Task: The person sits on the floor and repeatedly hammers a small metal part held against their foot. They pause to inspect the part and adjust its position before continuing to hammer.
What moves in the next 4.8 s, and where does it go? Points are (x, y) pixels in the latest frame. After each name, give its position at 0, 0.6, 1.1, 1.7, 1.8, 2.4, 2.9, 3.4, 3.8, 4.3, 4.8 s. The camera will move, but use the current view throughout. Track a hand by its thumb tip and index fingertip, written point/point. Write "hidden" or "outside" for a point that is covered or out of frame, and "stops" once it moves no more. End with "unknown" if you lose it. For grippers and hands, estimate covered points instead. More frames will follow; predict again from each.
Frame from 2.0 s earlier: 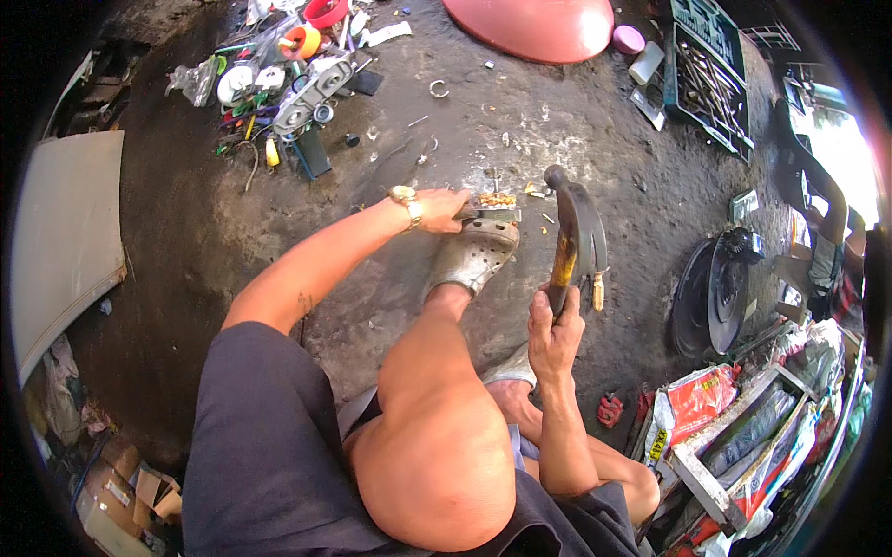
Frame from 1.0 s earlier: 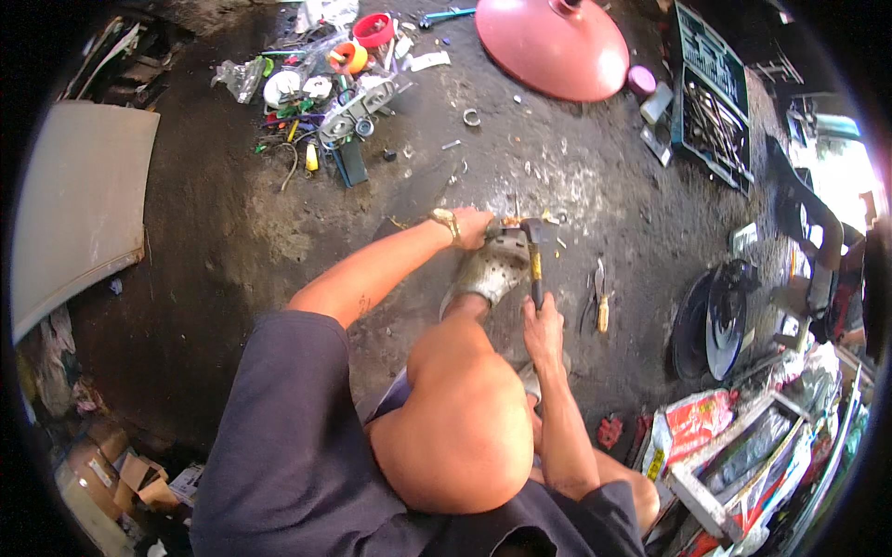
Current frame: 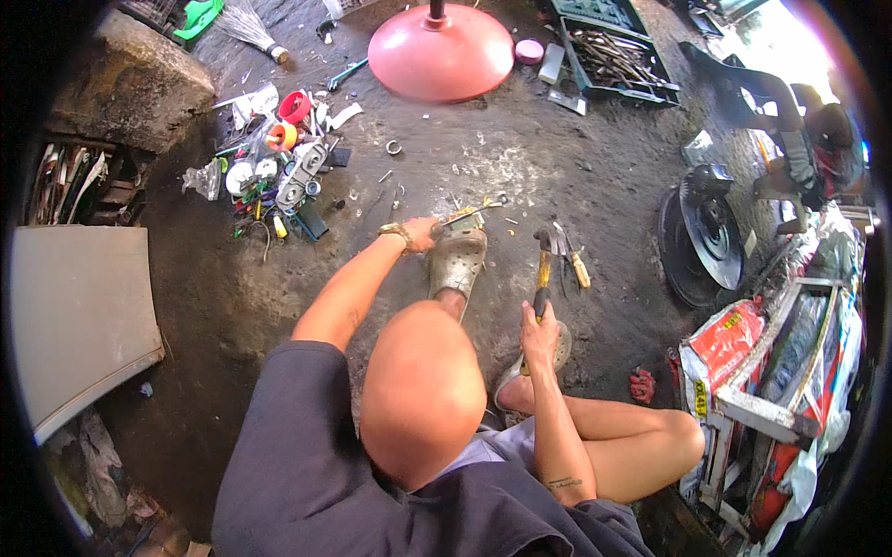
claw hammer with yellow and black handle: (544, 272) (541, 274) (548, 238) (504, 248) (517, 236) (572, 211) (507, 225) (516, 225) (503, 236) (536, 235) (549, 259)
steel knife: (457, 217) (445, 190) (467, 216) (466, 217) (462, 217) (464, 216) (458, 217) (464, 219) (464, 218) (461, 219) (452, 222)
left hand: (430, 244)/(434, 227) (436, 212)/(426, 195) (455, 237)/(444, 226) (451, 238)/(441, 224) (447, 240)/(437, 225) (447, 240)/(438, 225) (445, 241)/(435, 226) (449, 242)/(442, 228) (451, 239)/(443, 226) (450, 241)/(439, 230) (438, 243)/(425, 235)
right hand: (525, 304)/(530, 310) (531, 294)/(534, 296) (540, 259)/(542, 260) (517, 261)/(522, 263) (524, 257)/(528, 262) (532, 239)/(535, 240) (514, 246)/(522, 251) (514, 237)/(521, 239) (510, 252)/(519, 256) (531, 260)/(540, 263) (538, 280)/(542, 286)

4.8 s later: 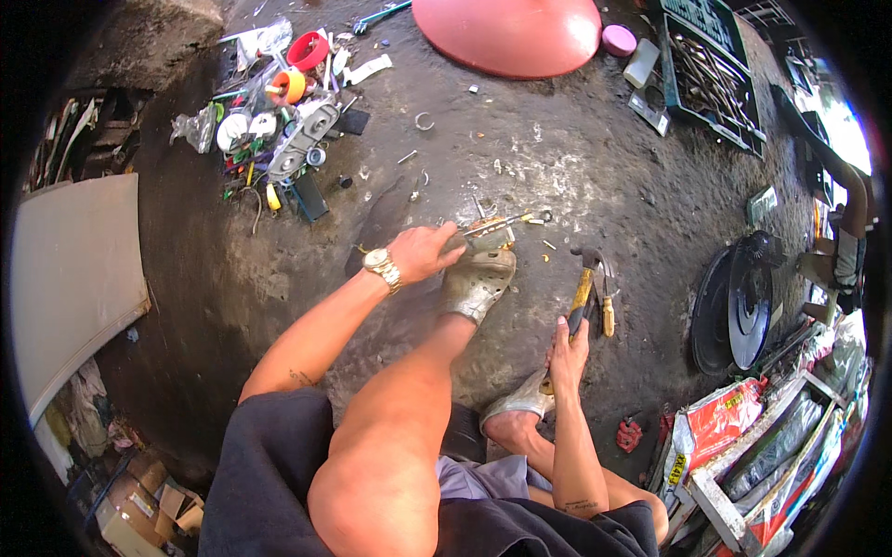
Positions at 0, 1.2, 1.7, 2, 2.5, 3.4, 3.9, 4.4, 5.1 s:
claw hammer with yellow and black handle: (581, 294) (555, 277) (554, 293) (548, 293) (492, 286) (572, 324) (578, 309) (578, 309) (572, 286)
steel knife: (482, 228) (490, 229) (492, 225) (479, 226) (473, 228) (491, 218) (466, 196) (451, 200) (474, 231)
left hand: (461, 251)/(447, 236) (472, 247)/(465, 230) (472, 241)/(469, 223) (462, 245)/(459, 227) (467, 241)/(465, 222) (462, 226)/(459, 208) (462, 219)/(447, 215) (447, 218)/(433, 216) (462, 250)/(447, 237)
right hand: (563, 319)/(565, 323) (549, 310)/(561, 299) (547, 327)/(561, 320) (542, 326)/(553, 322) (513, 318)/(526, 293) (564, 351)/(580, 341) (521, 222)/(518, 216) (496, 234)/(507, 219) (560, 303)/(566, 294)

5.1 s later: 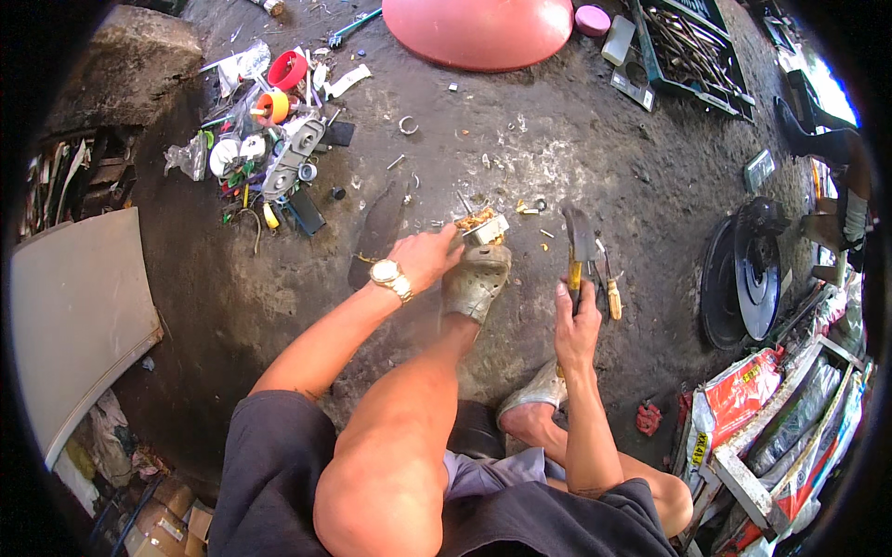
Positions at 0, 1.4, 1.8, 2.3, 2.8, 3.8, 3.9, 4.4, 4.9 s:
claw hammer with yellow and black handle: (574, 273) (521, 263) (563, 262) (567, 282) (600, 297) (580, 272) (574, 266) stops
steel knife: (471, 228) (475, 226) (474, 218) (473, 226) (468, 230) (454, 201) (438, 190) (452, 182) (454, 190)
left hand: (460, 248)/(445, 237) (462, 247)/(448, 235) (460, 240)/(454, 228) (457, 247)/(444, 234) (453, 250)/(441, 239) (453, 230)/(442, 221) (437, 217)/(421, 210) (453, 205)/(446, 208) (453, 206)/(460, 213)
right hand: (563, 291)/(569, 282) (522, 283)/(534, 285) (547, 277)/(555, 285) (554, 298)/(560, 305) (539, 288)/(545, 279) (572, 294)/(590, 288) (568, 285)/(588, 270) (493, 223)/(499, 212) (490, 216)/(493, 212)

